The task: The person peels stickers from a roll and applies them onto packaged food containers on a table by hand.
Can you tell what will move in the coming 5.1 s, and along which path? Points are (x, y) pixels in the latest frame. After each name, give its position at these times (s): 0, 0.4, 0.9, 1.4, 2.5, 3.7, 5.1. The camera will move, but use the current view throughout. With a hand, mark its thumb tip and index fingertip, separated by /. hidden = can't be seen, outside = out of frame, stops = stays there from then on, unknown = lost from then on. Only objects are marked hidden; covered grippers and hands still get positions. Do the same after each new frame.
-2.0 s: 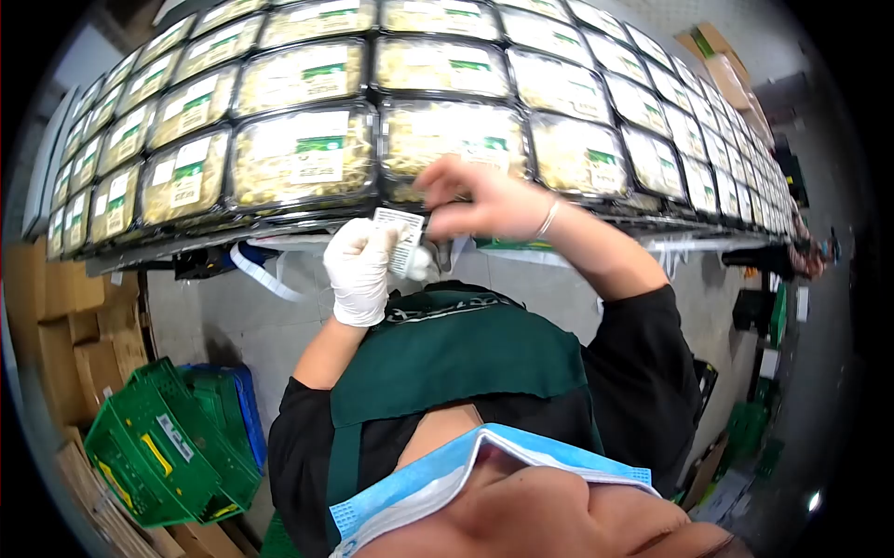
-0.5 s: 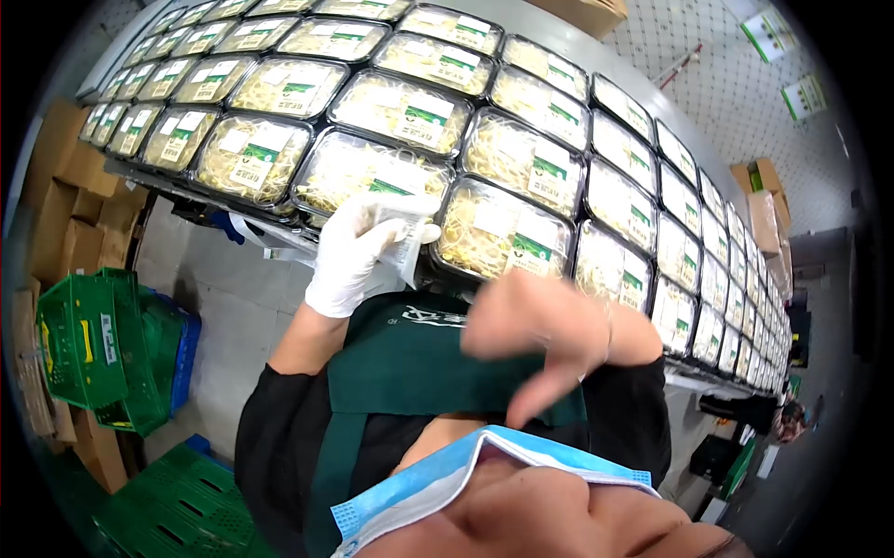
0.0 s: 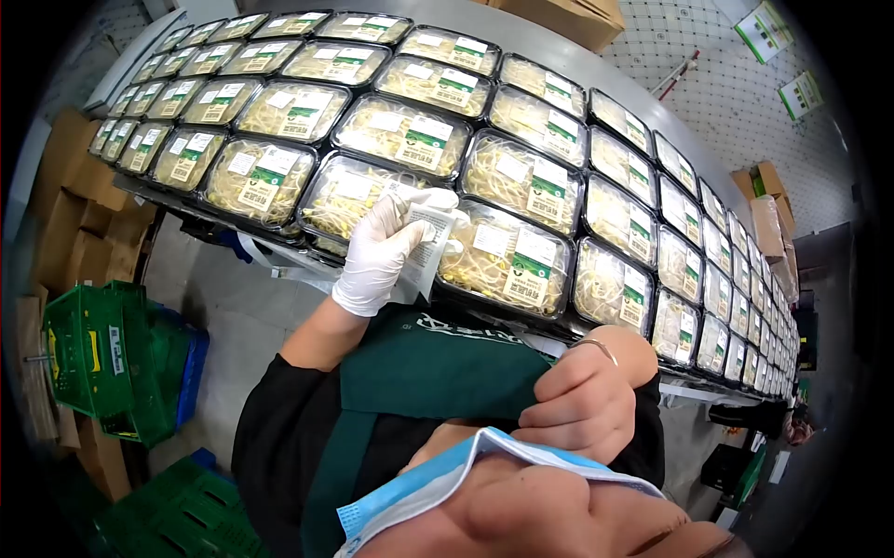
white sticker strip: (426, 244) (437, 252) (410, 244) (425, 220) (416, 324) (527, 406) (589, 363)
small white sticker: hidden (449, 224) (528, 106) hidden (522, 108) hidden hidden
small white sticker: hidden hidden hidden (484, 91) (548, 79) hidden hidden
left hand: (424, 225)/(433, 192) (429, 228)/(436, 224) (405, 243)/(422, 218) (423, 221)/(424, 212) (404, 321)/(409, 297) (527, 394)/(527, 396) (580, 339)/(573, 312)
right hand: (562, 448)/(541, 445) (460, 236)/(466, 212) (527, 106)/(545, 101) (487, 94)/(485, 88) (559, 79)/(572, 88) (580, 374)/(586, 372) (612, 371)/(606, 345)

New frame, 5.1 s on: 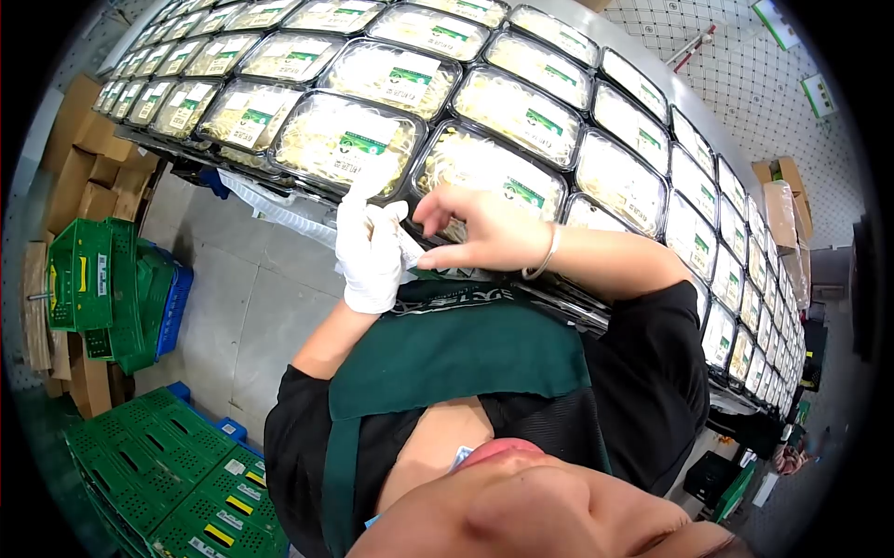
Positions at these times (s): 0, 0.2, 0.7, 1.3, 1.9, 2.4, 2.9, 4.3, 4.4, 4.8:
white sticker strip: (405, 248) (407, 226) (426, 246) (423, 220) (409, 234) (415, 213) (424, 206) (415, 190) (410, 186) (401, 217)
small white sticker: hidden (408, 207) (482, 128) hidden hidden hidden (505, 90) stops
small white sticker: hidden hidden hidden hidden hidden hidden hidden (418, 169) (418, 156) (535, 19)
left hand: (383, 211)/(373, 176) (405, 220)/(393, 168) (440, 239)/(447, 223) (404, 194)/(413, 196) (394, 205)/(410, 206) (397, 174)/(414, 177) (429, 197)/(444, 184) (406, 175)/(403, 164) (411, 177)/(406, 163) (390, 225)/(405, 197)
right hand: (429, 259)/(424, 223) (428, 225)/(426, 214) (495, 130)/(490, 114) (457, 149)/(462, 126) (508, 90)/(514, 85) (443, 204)/(437, 152) (530, 34)/(527, 26) (435, 192)/(418, 154) (433, 170)/(428, 150) (531, 19)/(543, 17)

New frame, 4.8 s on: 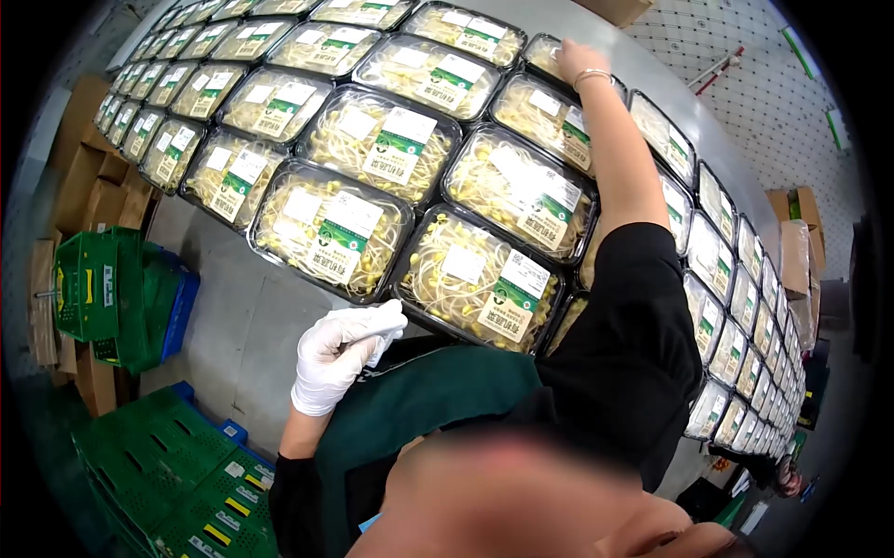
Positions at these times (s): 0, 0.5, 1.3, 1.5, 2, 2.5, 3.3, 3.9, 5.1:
white sticker strip: (380, 335) (419, 317) (352, 374) (317, 426) (327, 395) (420, 483) (539, 435) (504, 436) (517, 443)
left hand: (369, 339)/(384, 316) (417, 305)/(428, 286) (345, 394)/(347, 389) (338, 446)/(338, 443) (314, 395)/(315, 378) (424, 477)/(428, 463) (540, 433)/(557, 394) (503, 434)/(512, 404) (527, 437)/(541, 401)
right hand: (552, 53)/(565, 49) (462, 277)/(443, 232) (668, 123)/(671, 124) (668, 128)/(673, 126) (621, 204)/(619, 166) (442, 496)/(443, 498) (673, 173)/(673, 166) (651, 172)/(655, 170) (640, 250)/(653, 237)

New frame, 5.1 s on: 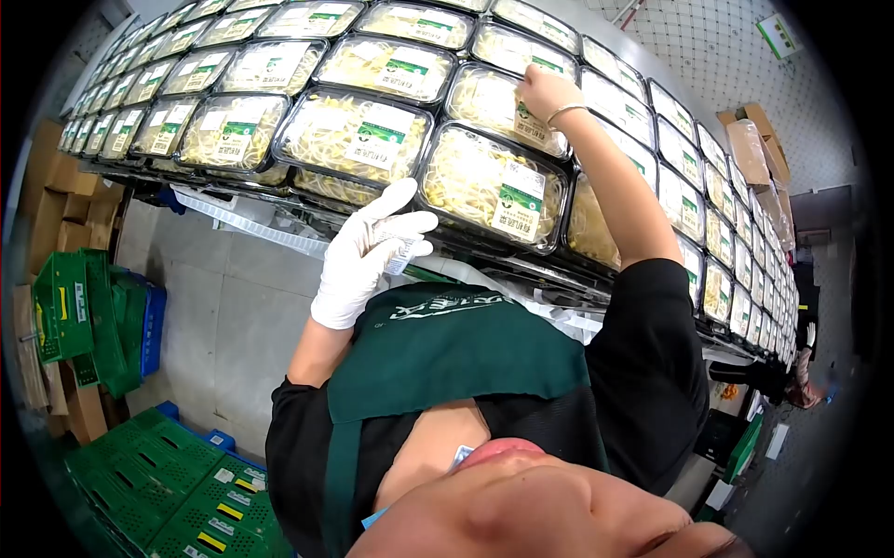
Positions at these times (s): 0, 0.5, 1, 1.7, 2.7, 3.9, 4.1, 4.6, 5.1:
white sticker strip: (397, 254) (405, 274) (417, 292) (539, 282) (551, 261) (467, 234) (417, 267) (321, 259) (293, 217)
small white sticker: hidden hidden (424, 274) (606, 210) hidden (603, 210) (603, 210) (603, 210) hidden
left hand: (402, 238)/(411, 198) (410, 266)/(416, 251) (405, 282)/(407, 283) (553, 278)/(562, 265) (561, 248)/(561, 246) (468, 229)/(466, 205) (418, 266)/(405, 240) (316, 253)/(318, 255) (295, 215)/(287, 206)
right hand: (509, 85)/(526, 80) (481, 154)/(488, 151) (432, 296)/(428, 264) (621, 211)/(623, 202) (583, 255)/(580, 235) (605, 43)/(608, 43) (603, 53)/(606, 47) (629, 69)/(628, 51) (634, 321)/(653, 290)

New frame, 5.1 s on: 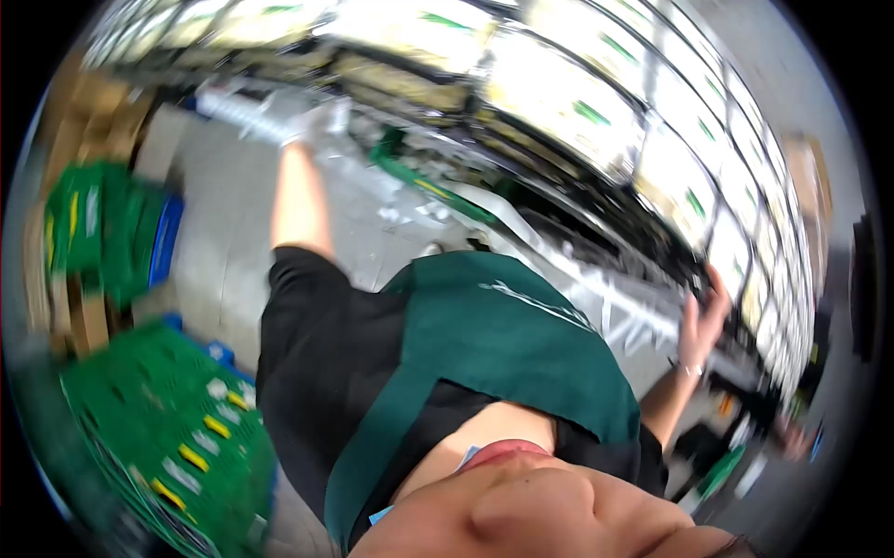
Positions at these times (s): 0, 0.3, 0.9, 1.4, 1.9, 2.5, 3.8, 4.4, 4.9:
white sticker strip: (330, 117) (321, 116) (360, 131) (360, 131) (360, 131) (360, 131) hidden hidden hidden
second white sticker strip: hidden (693, 307) (673, 295) (701, 348) (682, 346) (670, 335) (717, 328) (732, 302) (755, 288)
small white sticker: hidden hidden hidden hidden (689, 337) (704, 313) hidden (728, 246) (728, 246)
left hand: (332, 113)/(324, 105) (323, 92)/(328, 97) (536, 235)/(542, 219) (686, 354)/(696, 326) (686, 338)/(687, 331) (664, 326)/(665, 316) (701, 313)/(703, 299) (723, 293)/(726, 277) (736, 273)/(736, 275)
right hand: (686, 294)/(711, 266) (603, 331)/(619, 320) (689, 297)/(678, 299) (695, 338)/(690, 334) (692, 343)/(695, 332) (709, 317)/(712, 314) (731, 159)/(734, 149) (761, 148)/(759, 142) (757, 259)/(752, 236)

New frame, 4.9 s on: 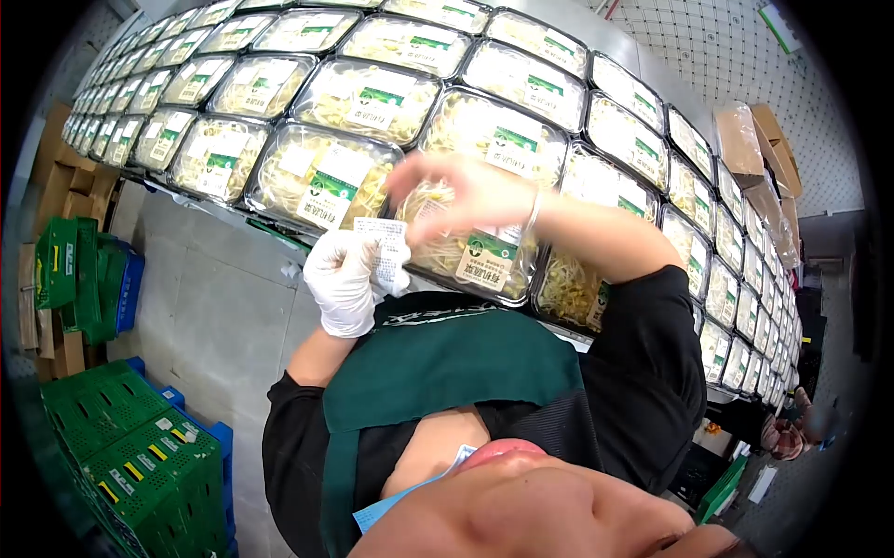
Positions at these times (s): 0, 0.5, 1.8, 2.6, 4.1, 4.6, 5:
second white sticker strip: (384, 251) (405, 271) (425, 274) (471, 282) (481, 315) (382, 325) (414, 337)
left hand: (370, 242)/(377, 244) (384, 277)/(405, 247) (418, 278)/(424, 261) (458, 267)/(460, 257) (472, 316)/(485, 300) (378, 324)/(378, 310) (401, 322)/(404, 311)
right hand: (420, 206)/(409, 178) (524, 23)/(535, 20) (550, 29)/(550, 25) (511, 269)/(501, 238) (600, 151)/(612, 121) (500, 42)/(516, 30) (452, 247)/(439, 196)

